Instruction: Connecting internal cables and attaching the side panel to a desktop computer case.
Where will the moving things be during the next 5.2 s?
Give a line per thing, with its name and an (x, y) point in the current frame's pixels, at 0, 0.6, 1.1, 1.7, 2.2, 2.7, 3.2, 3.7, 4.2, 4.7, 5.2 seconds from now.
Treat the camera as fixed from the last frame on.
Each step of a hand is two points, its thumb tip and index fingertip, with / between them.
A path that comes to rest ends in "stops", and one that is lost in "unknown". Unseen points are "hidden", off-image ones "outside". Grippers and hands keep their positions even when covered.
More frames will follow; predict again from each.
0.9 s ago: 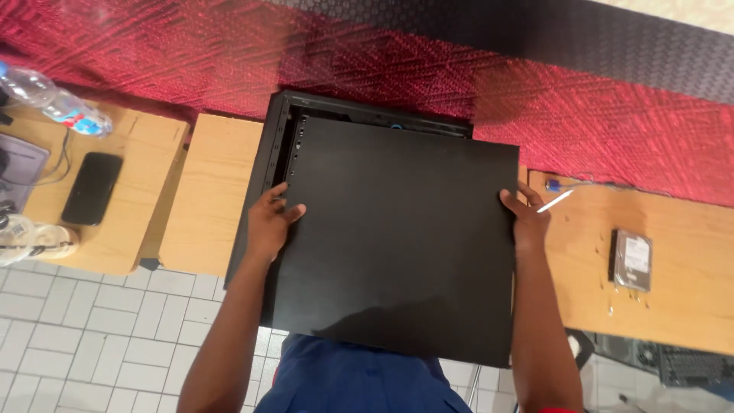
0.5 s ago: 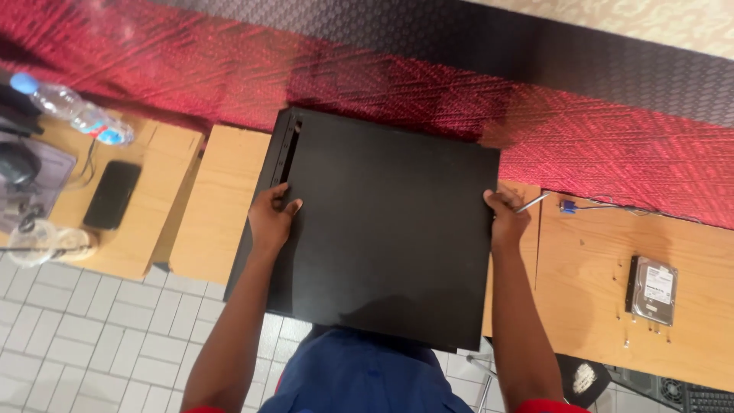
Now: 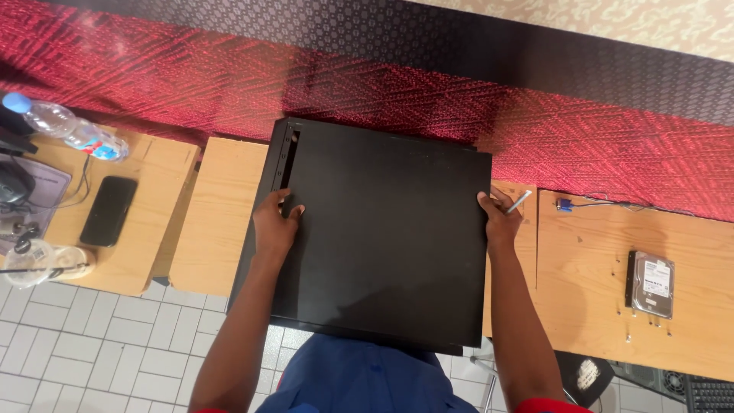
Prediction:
black computer side panel: (384, 231) (379, 237) (374, 230) (372, 233) (368, 232) (365, 229) (365, 228) (366, 224) (366, 227) stops
green-handled screwdriver: (512, 209) (502, 285) (507, 273) (494, 280) (488, 284) (477, 276) (485, 292) (490, 304) (483, 367) (462, 374) (480, 363)
left hand: (300, 206)/(287, 192) (296, 245)/(260, 202) (293, 239)/(266, 202) (280, 263)/(262, 239) (276, 261)/(257, 233) (278, 257)/(248, 229) (283, 264)/(247, 226) (279, 265)/(246, 227) (273, 267)/(245, 227) stops
right hand: (482, 196)/(492, 190) (475, 265)/(486, 253) (480, 259)/(489, 248) (475, 266)/(481, 255) (467, 265)/(475, 253) (467, 262)/(475, 250) (464, 272)/(472, 256) (468, 284)/(474, 283) (452, 349)/(474, 325) (436, 354)/(466, 325) (455, 339)/(469, 332)

